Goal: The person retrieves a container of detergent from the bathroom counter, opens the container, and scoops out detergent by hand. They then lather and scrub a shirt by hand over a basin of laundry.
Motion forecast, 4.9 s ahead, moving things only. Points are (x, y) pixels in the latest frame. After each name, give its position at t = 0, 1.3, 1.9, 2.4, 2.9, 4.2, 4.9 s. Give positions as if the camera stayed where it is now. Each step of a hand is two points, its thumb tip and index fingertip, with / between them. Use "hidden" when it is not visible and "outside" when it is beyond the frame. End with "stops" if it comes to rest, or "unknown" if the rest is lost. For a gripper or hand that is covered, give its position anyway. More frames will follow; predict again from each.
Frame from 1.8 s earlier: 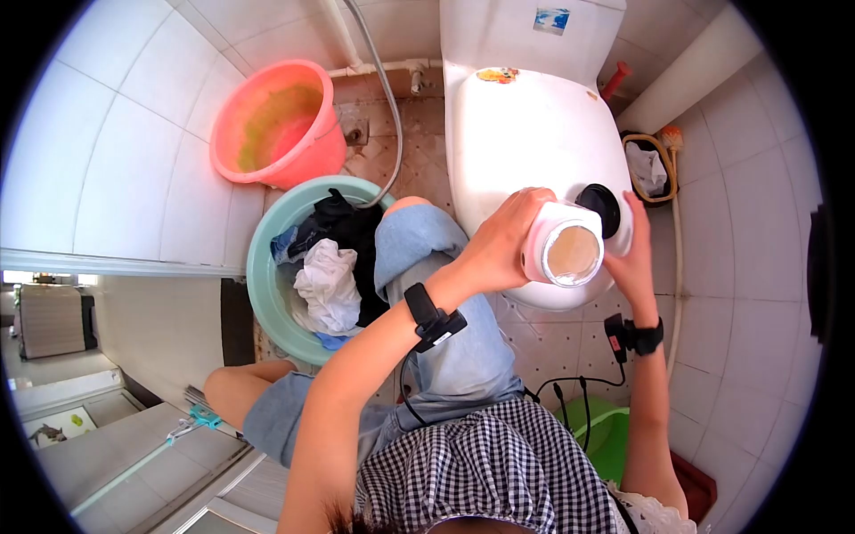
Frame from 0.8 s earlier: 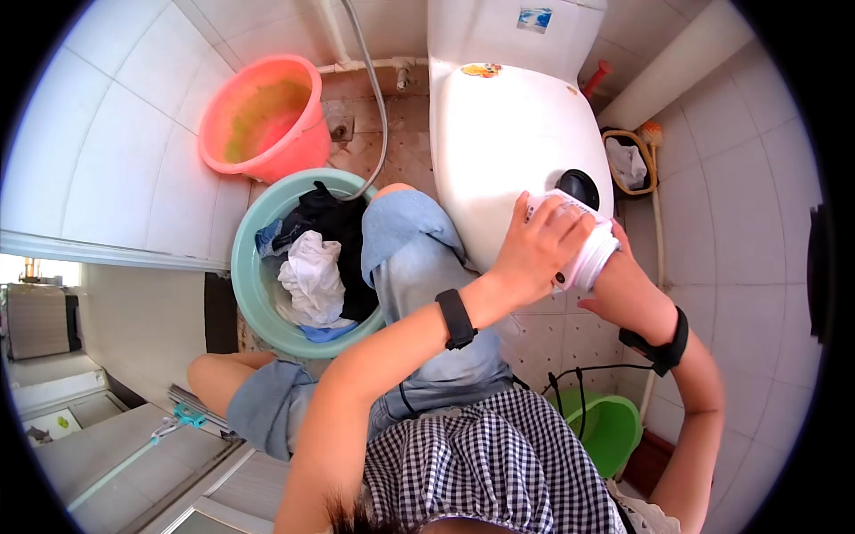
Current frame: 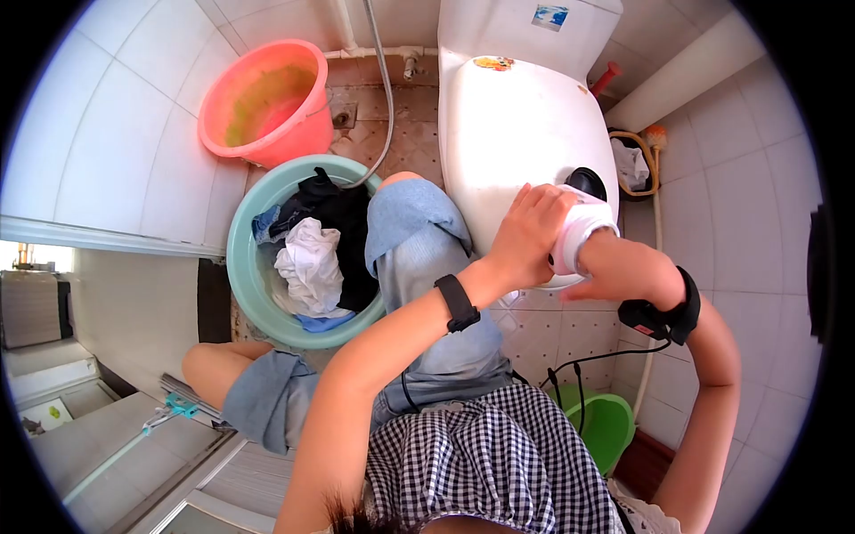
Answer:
pink detergent jar: (577, 230) (286, 242) (275, 273) (286, 309) (269, 306) (532, 156) (532, 156)
white shirt: (310, 266) (310, 266) (310, 266) (310, 266) (310, 266) (320, 259) (329, 258)
left hand: (566, 248)/(575, 200) (316, 266)/(221, 236) (289, 303)/(210, 272) (294, 335)/(223, 313) (275, 333)/(204, 314) (279, 230)/(266, 227) (254, 265)/(271, 255)

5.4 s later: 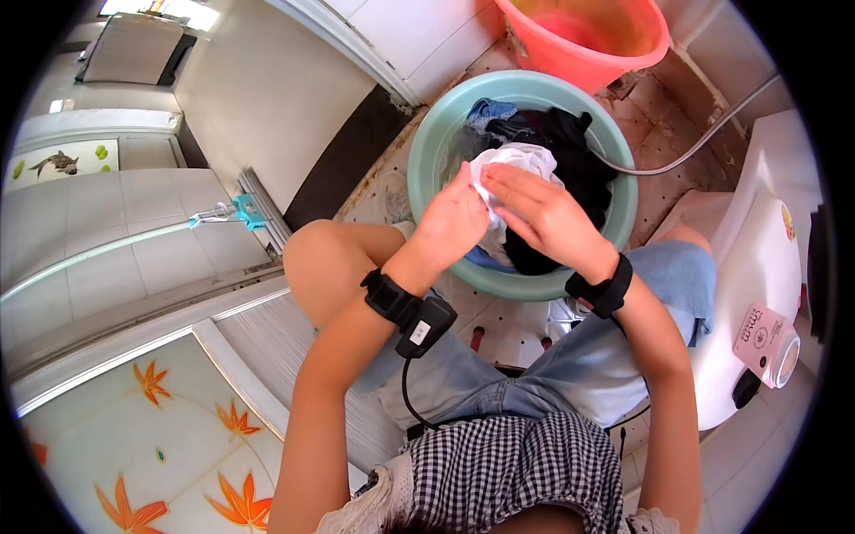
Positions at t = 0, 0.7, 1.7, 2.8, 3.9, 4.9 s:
white shirt: (510, 171) (502, 185) (499, 188) (494, 191) (502, 189) (501, 186)
left hand: (466, 159)/(501, 161) (466, 203)/(473, 200) (476, 207)/(489, 203) (447, 194)/(482, 178) (502, 212)/(507, 190) (471, 137)/(491, 154)
right hand: (505, 209)/(493, 179) (545, 127)/(536, 120) (531, 190)/(522, 189) (502, 207)/(494, 183) (512, 174)/(519, 151) (493, 190)/(504, 179)

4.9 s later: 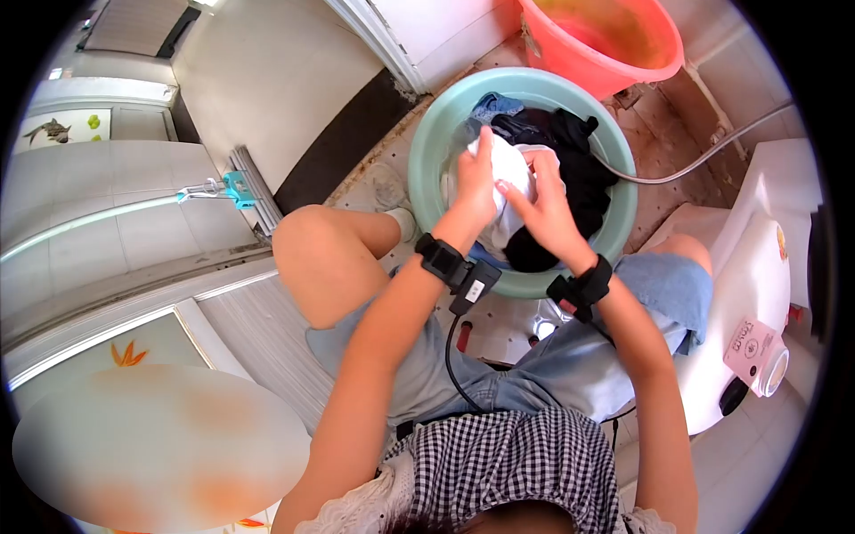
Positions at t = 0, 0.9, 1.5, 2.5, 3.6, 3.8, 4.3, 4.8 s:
white shirt: (506, 180) (505, 160) (511, 175) (503, 164) (520, 185) (521, 198) (532, 182) (537, 160)
left hand: (487, 127)/(504, 146) (510, 164)/(507, 143) (479, 132)/(495, 137) (475, 154)/(465, 145) (520, 199)/(507, 181) (524, 191)/(505, 116) (536, 139)/(541, 149) (542, 129)/(548, 139)
right hand: (506, 182)/(517, 171) (549, 155)/(523, 178) (537, 154)/(506, 166) (479, 146)/(488, 142) (548, 170)/(538, 155) (541, 165)/(528, 163) (557, 174)/(554, 164) (557, 123)/(551, 124)

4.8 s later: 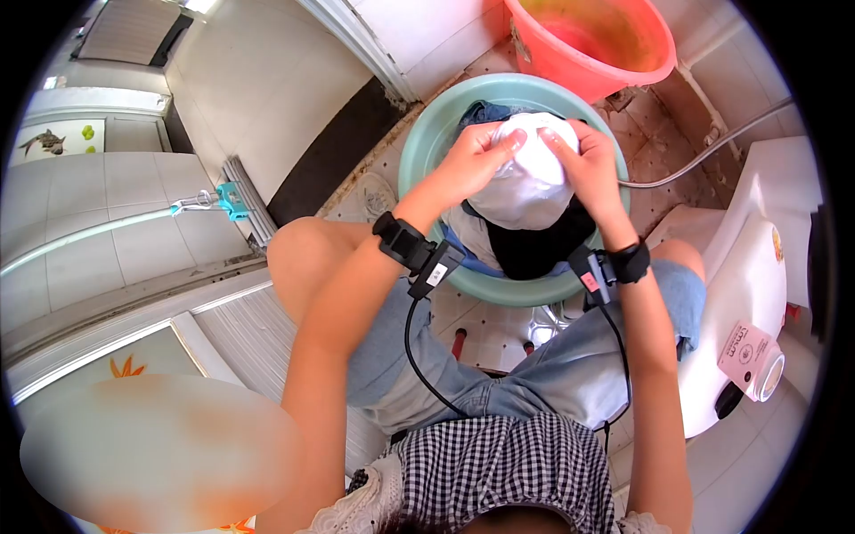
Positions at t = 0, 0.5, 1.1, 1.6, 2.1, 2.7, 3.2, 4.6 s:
white shirt: (524, 174) (512, 168) (507, 191) (533, 169) (537, 162) (528, 182) stops
left hand: (529, 141)/(535, 151) (503, 135)/(526, 161) (515, 163)/(532, 174) (514, 109)/(533, 137) (539, 112)/(551, 130) (534, 144)/(548, 162) (534, 148)/(547, 162) (529, 149)/(546, 156)
right hand: (544, 136)/(538, 136) (502, 163)/(518, 182) (513, 145)/(524, 164) (555, 110)/(556, 150) (570, 118)/(541, 124) (537, 122)/(546, 151) (525, 130)/(541, 160) (521, 157)/(539, 181)

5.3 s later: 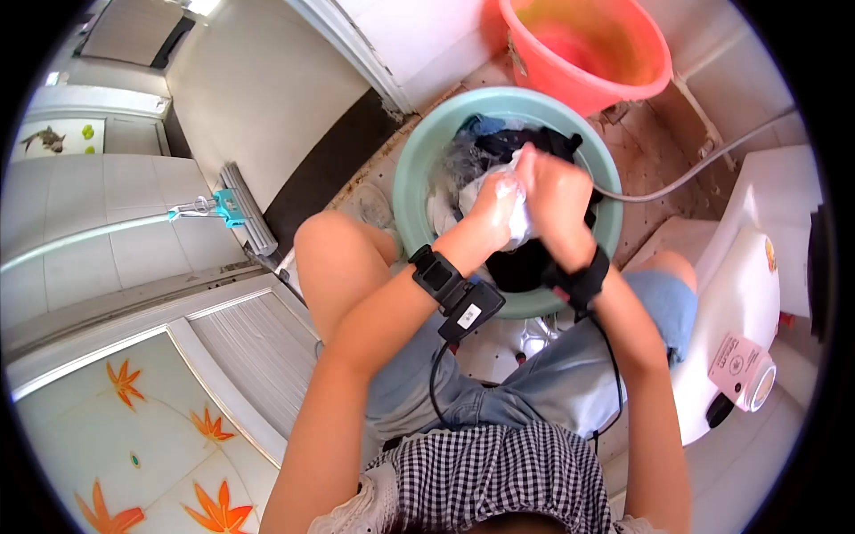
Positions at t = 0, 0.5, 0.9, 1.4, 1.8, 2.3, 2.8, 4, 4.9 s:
white shirt: (508, 203) (512, 199) (523, 191) (523, 186) (503, 182) (514, 204) (521, 199) (512, 205) (512, 193)
left hand: (520, 160)/(536, 169) (517, 163)/(535, 178) (504, 130)/(528, 160) (524, 150)/(528, 158) (509, 152)/(533, 161) (524, 155)/(546, 170) (527, 155)/(547, 170) (508, 165)/(532, 172) (515, 146)/(532, 163)
right hand: (516, 162)/(533, 187) (533, 149)/(545, 175) (539, 135)/(534, 172) (539, 158)/(534, 156) (494, 186)/(512, 204) (525, 150)/(536, 176) (525, 165)/(537, 178) (516, 177)/(531, 198) (514, 180)/(529, 197)

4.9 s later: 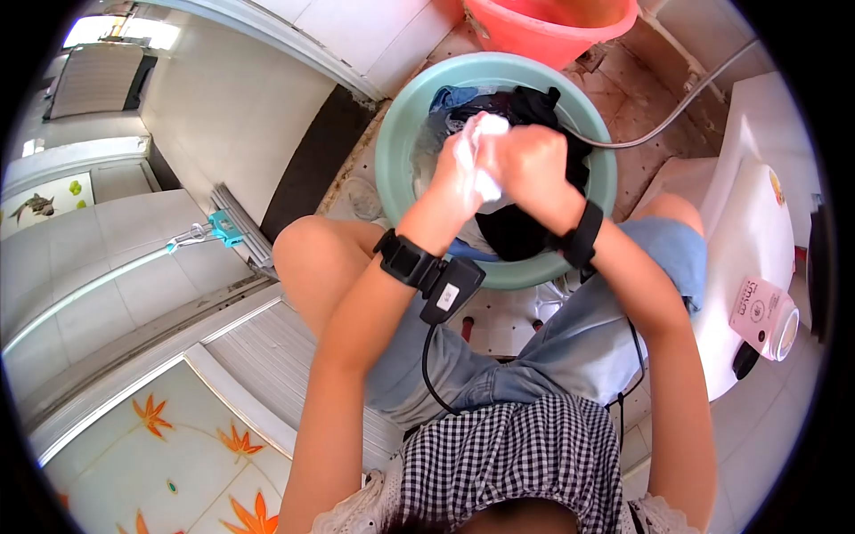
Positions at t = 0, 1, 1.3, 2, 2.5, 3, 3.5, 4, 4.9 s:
white shirt: (482, 160) (495, 151) (480, 150) (486, 172) (485, 153) (491, 170) (480, 160) (492, 178) (488, 159)
left hand: (476, 110)/(499, 124) (472, 98)/(492, 102) (469, 104)/(471, 101) (496, 133)/(521, 139) (481, 109)/(504, 131) (488, 117)/(514, 127) (482, 119)/(512, 121) (488, 127)/(513, 136) (479, 139)/(486, 135)
right hand: (480, 146)/(500, 161) (510, 96)/(523, 134) (510, 127)/(494, 136) (486, 124)/(514, 147) (467, 175)/(497, 190) (488, 127)/(513, 146) (466, 174)/(492, 189) (482, 111)/(508, 138) (500, 136)/(496, 132)

